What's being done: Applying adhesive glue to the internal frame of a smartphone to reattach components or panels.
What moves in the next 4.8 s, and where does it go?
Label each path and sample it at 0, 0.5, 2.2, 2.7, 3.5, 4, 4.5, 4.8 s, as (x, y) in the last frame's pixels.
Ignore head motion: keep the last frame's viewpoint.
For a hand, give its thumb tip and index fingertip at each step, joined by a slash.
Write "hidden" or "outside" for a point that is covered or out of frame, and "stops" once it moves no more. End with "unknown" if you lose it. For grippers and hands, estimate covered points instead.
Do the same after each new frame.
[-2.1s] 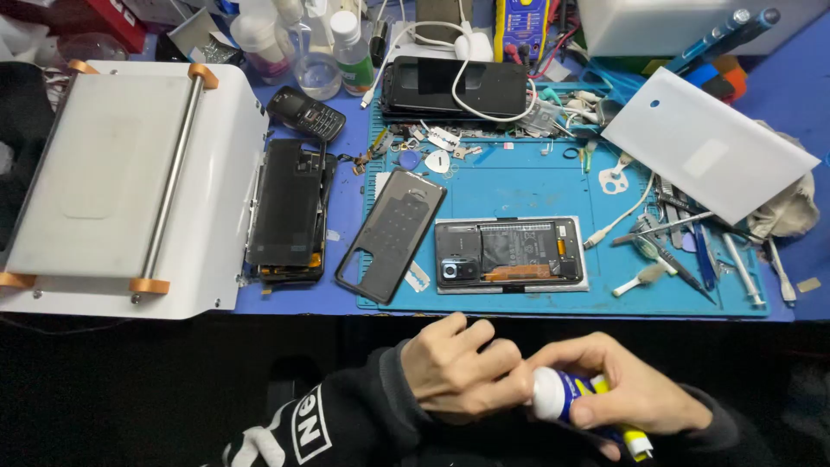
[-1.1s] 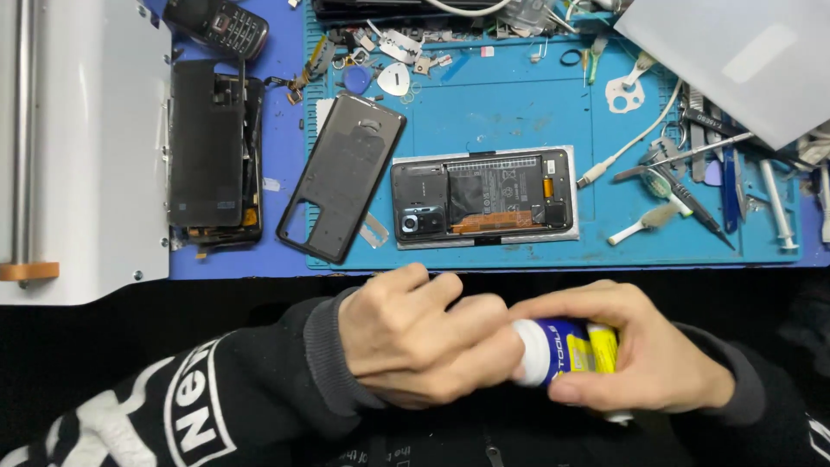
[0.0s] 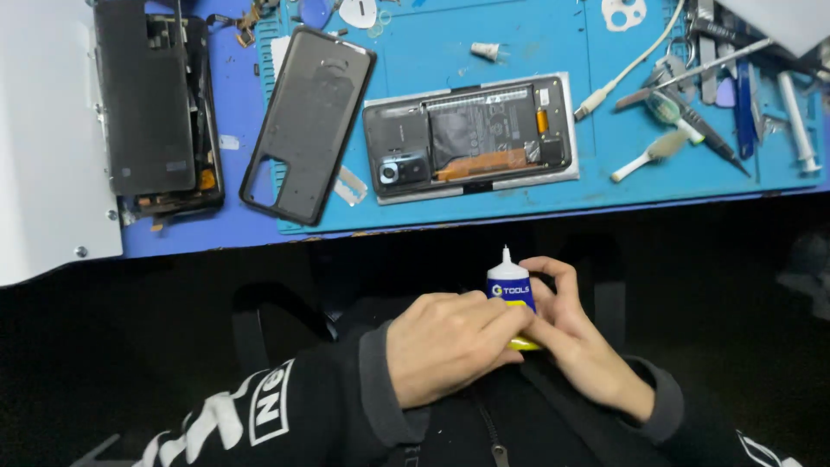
blue, yellow and white glue tube: (512, 301) (472, 265) hidden hidden (352, 257) (339, 252) (338, 266) (329, 281)
left hand: (516, 363)/(519, 337) (460, 268)/(470, 253) unknown
right hand: (521, 312)/(523, 266) (492, 280)/(510, 253) (429, 236)/(416, 228) unknown

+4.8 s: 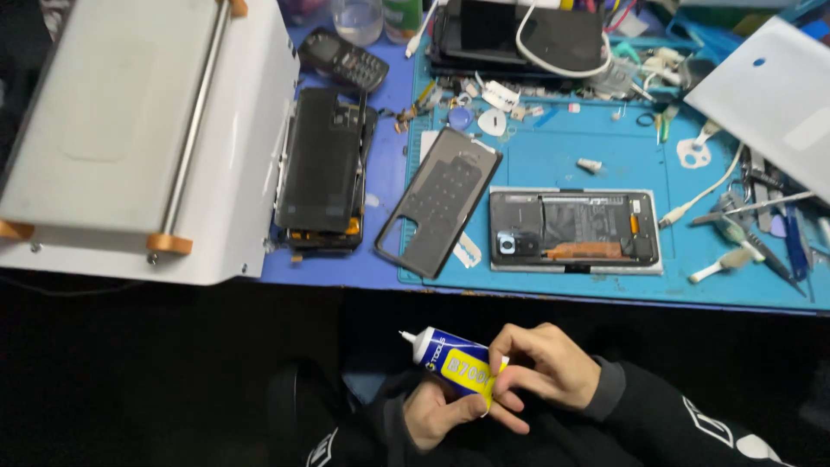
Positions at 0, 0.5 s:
blue, yellow and white glue tube: (458, 363) (523, 365)
left hand: (483, 404)/(505, 386) (536, 413)/(540, 428)
right hand: (496, 379)/(502, 367) (563, 382)/(568, 316)

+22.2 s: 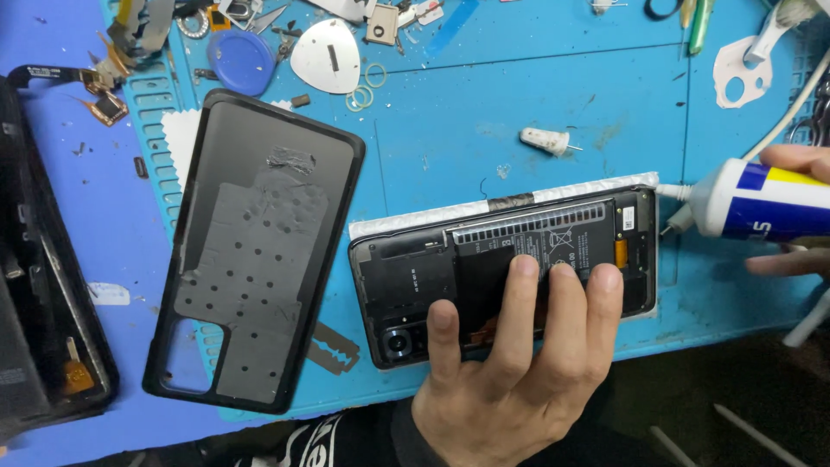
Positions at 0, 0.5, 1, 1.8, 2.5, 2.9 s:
blue, yellow and white glue tube: hidden hidden (737, 278) (747, 294) (748, 313) (745, 323)
left hand: (591, 314)/(604, 283) (591, 312)/(609, 272) (586, 308)/(605, 272) (603, 305)/(623, 263) stops

